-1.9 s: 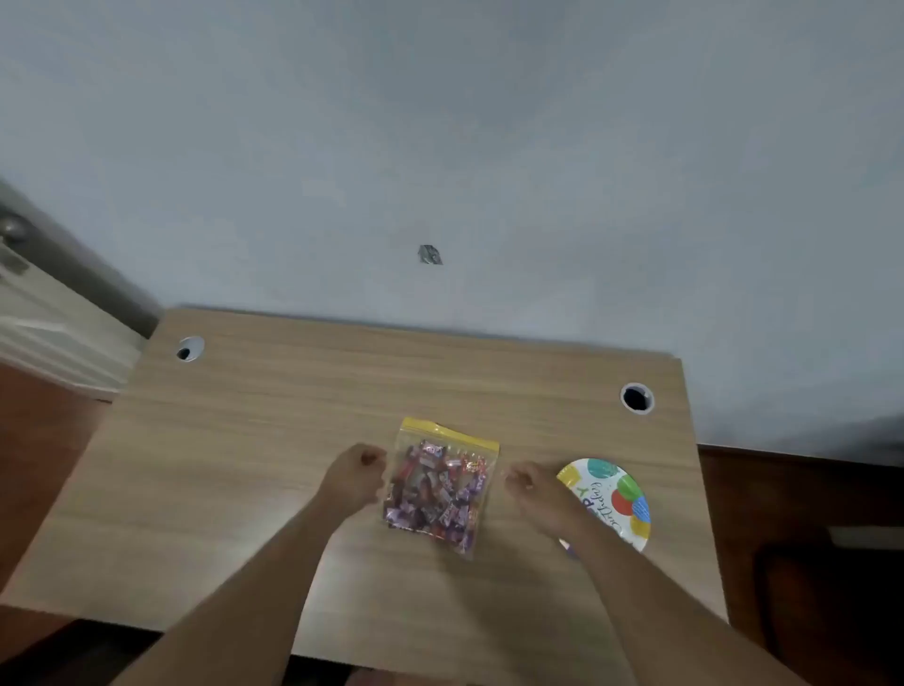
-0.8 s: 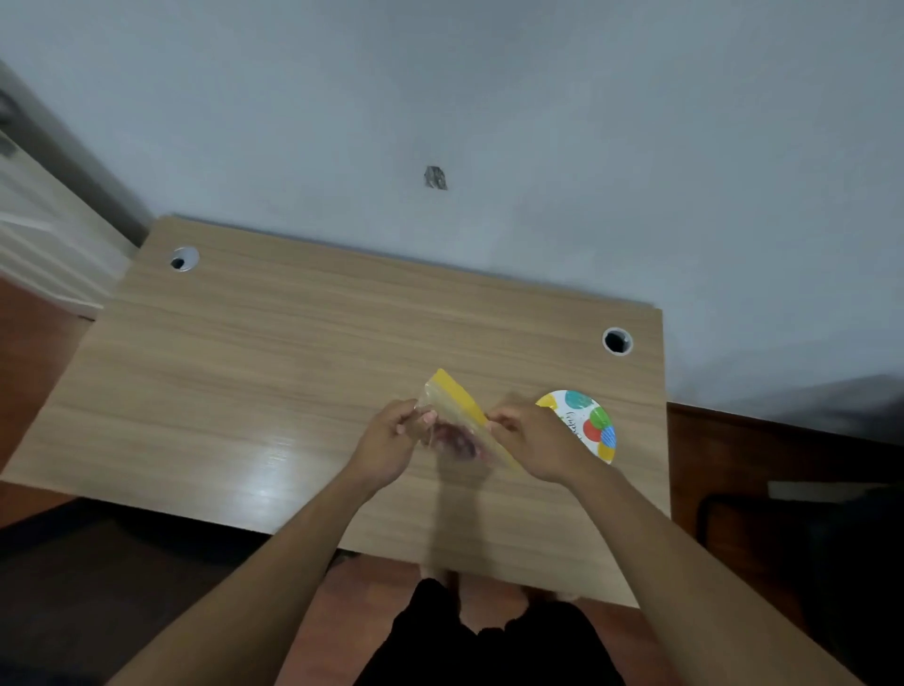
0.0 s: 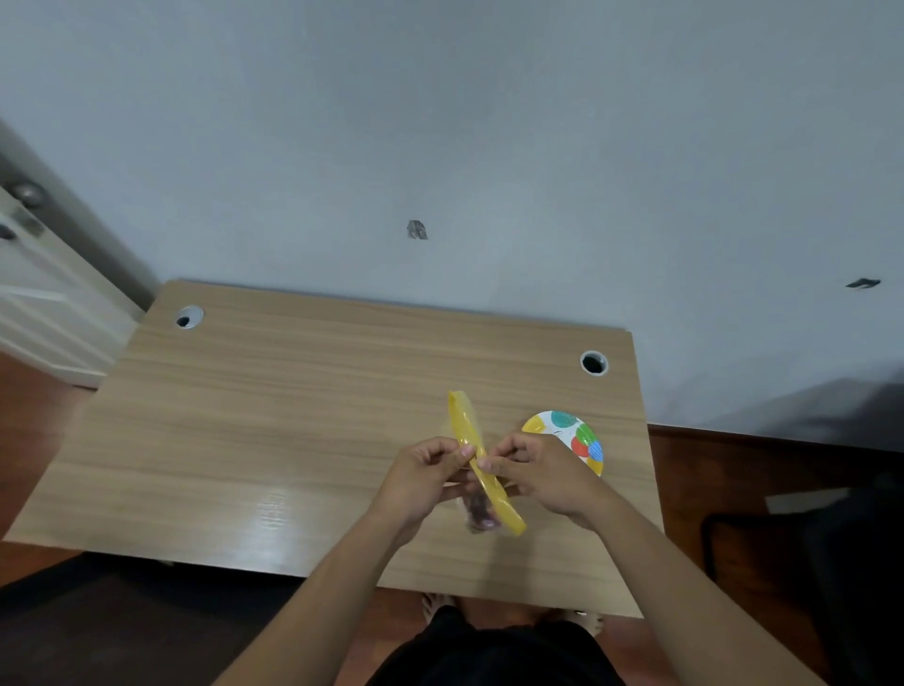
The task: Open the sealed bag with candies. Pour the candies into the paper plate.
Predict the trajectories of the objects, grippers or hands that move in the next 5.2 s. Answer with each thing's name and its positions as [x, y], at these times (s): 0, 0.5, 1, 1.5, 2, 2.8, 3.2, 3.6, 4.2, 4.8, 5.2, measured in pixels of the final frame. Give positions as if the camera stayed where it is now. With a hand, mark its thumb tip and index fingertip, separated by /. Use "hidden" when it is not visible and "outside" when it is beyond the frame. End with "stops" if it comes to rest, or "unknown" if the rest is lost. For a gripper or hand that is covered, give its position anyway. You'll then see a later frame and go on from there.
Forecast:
clear zip bag with yellow seal: [480, 472] [492, 457] [492, 433] [536, 429] [594, 437] [592, 463] [588, 490] [586, 497] [582, 503] stops
bunch of wrapped candies: [479, 506] [501, 488] [495, 433] [538, 432] [570, 464] [586, 494] [583, 513] [580, 517] [575, 518] [574, 516] [571, 502]
left hand: [472, 448]/[475, 459] [468, 442]/[481, 454] [427, 442]/[419, 454] [466, 403]/[477, 406] [554, 430]/[576, 432] [561, 441]/[571, 457] [572, 464]/[571, 475] [570, 478]/[571, 490] [562, 478]/[562, 505] [567, 477]/[570, 501] [563, 488]/[567, 503]
right hand: [480, 463]/[490, 466] [497, 444]/[498, 456] [558, 417]/[561, 422] [573, 402]/[582, 408] [629, 385]/[627, 398] [612, 458]/[609, 462] [604, 470]/[591, 484] [600, 486]/[592, 491] [594, 487]/[587, 506] [591, 487]/[583, 508] [592, 493]/[587, 517]

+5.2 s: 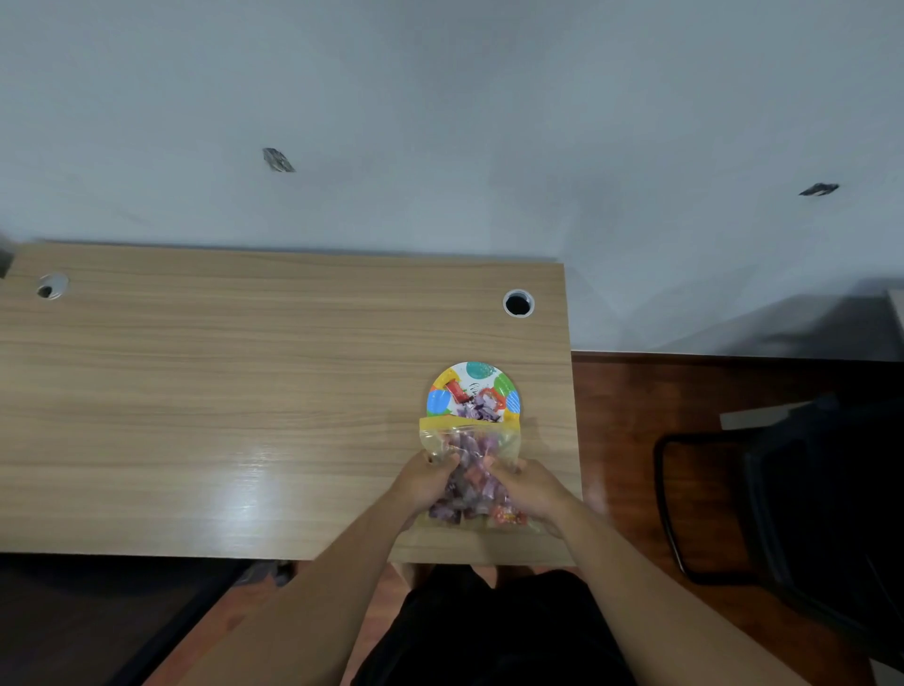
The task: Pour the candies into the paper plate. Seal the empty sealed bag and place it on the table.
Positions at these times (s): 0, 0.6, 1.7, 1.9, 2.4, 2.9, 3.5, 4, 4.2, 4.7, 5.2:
clear zip bag with yellow seal: [472, 472] [472, 474] [470, 479] [470, 481] [469, 478] [461, 429] [427, 400] [366, 406] [348, 409] [329, 425] [328, 434]
bunch of wrapped candies: [475, 464] [475, 413] stops
left hand: [459, 454]/[462, 469] [459, 462]/[466, 470] [454, 465]/[457, 472] [455, 469]/[455, 474] [456, 454]/[456, 456] [403, 408]/[417, 409] [350, 391]/[365, 393] [329, 399]/[337, 405] [311, 401]/[316, 381] [292, 411]/[289, 417] [289, 417]/[282, 427]
right hand: [487, 458]/[486, 480] [487, 464]/[488, 478] [487, 466]/[513, 483] [489, 470]/[516, 484] [486, 471]/[505, 488] [494, 433]/[493, 445] [460, 422]/[478, 426] [335, 416]/[356, 392] [318, 405]/[343, 396] [286, 422]/[311, 415] [287, 426]/[306, 427]

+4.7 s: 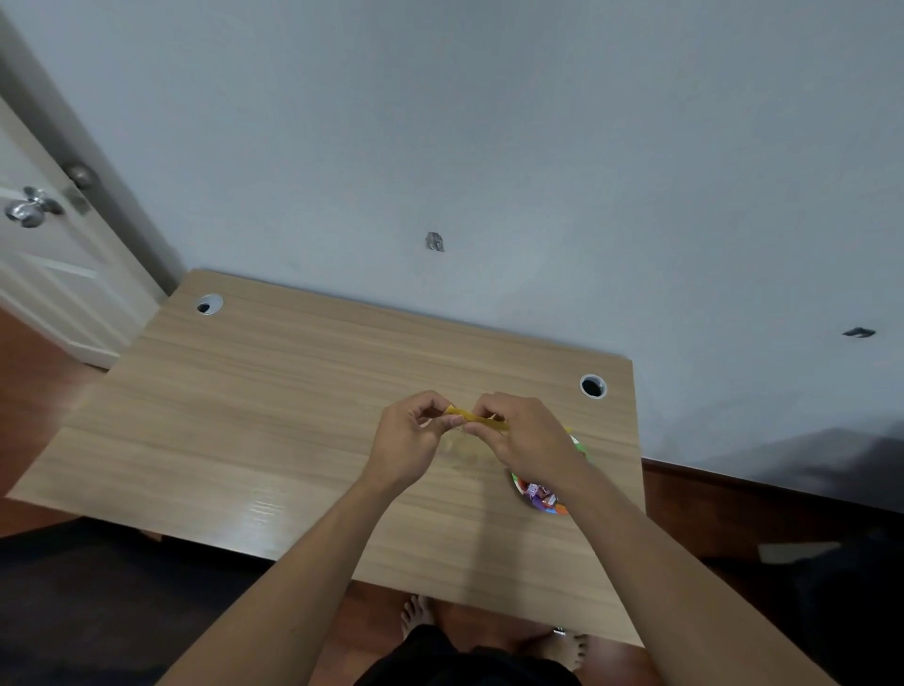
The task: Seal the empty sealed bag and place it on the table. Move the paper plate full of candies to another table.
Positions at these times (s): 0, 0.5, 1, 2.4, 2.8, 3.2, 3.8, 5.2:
clear zip bag with yellow seal: [468, 443] [467, 449] [460, 426] [428, 462] [426, 465] [430, 442] stops
colorful birthday paper plate: [548, 471] [548, 471] [548, 471] [548, 471] [548, 471] [548, 471] [548, 471] [577, 457]
bunch of wrapped candies: [541, 492] [541, 492] [541, 492] [541, 492] [541, 492] [541, 492] [541, 492] [576, 458]
left hand: [458, 420]/[456, 423] [456, 423]/[453, 430] [435, 403]/[429, 413] [370, 442]/[373, 452] [371, 442]/[367, 428] [420, 431]/[420, 422] [509, 461]/[504, 461] [534, 437]/[536, 437]
right hand: [463, 424]/[477, 424] [466, 426]/[476, 431] [477, 425]/[488, 428] [467, 460]/[498, 468] [491, 466]/[486, 457] [575, 477]/[573, 473] [590, 496]/[600, 494] [625, 478]/[621, 481]

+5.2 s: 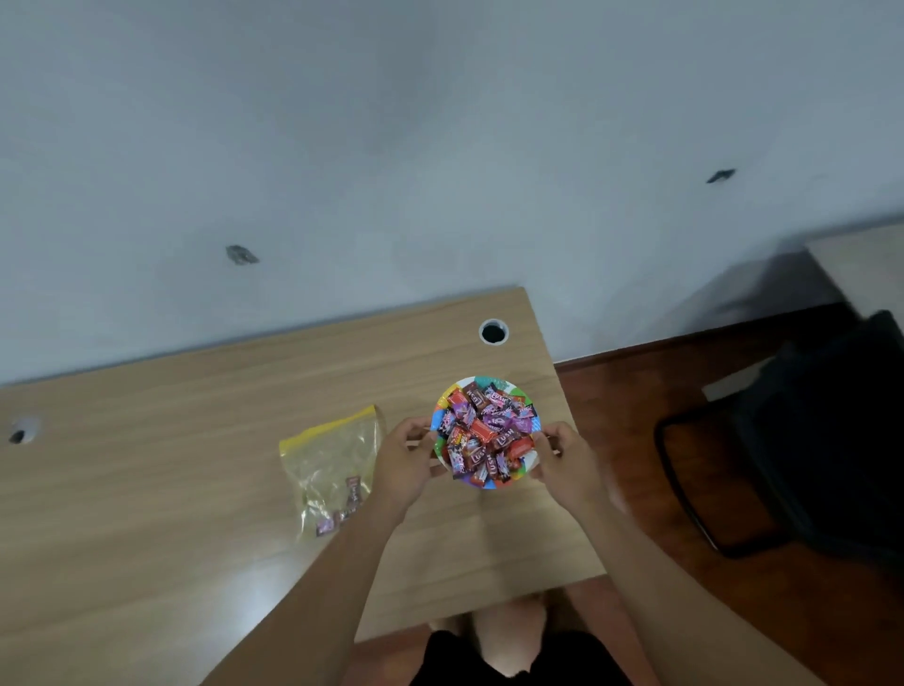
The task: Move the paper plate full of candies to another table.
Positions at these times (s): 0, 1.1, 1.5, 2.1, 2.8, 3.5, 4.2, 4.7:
colorful birthday paper plate: [486, 433] outside outside outside outside outside outside outside
bunch of wrapped candies: [486, 433] outside outside outside outside outside outside outside
left hand: [432, 436]/[436, 432] outside outside outside outside outside outside outside
right hand: [538, 435]/[535, 440] outside outside outside outside outside outside outside

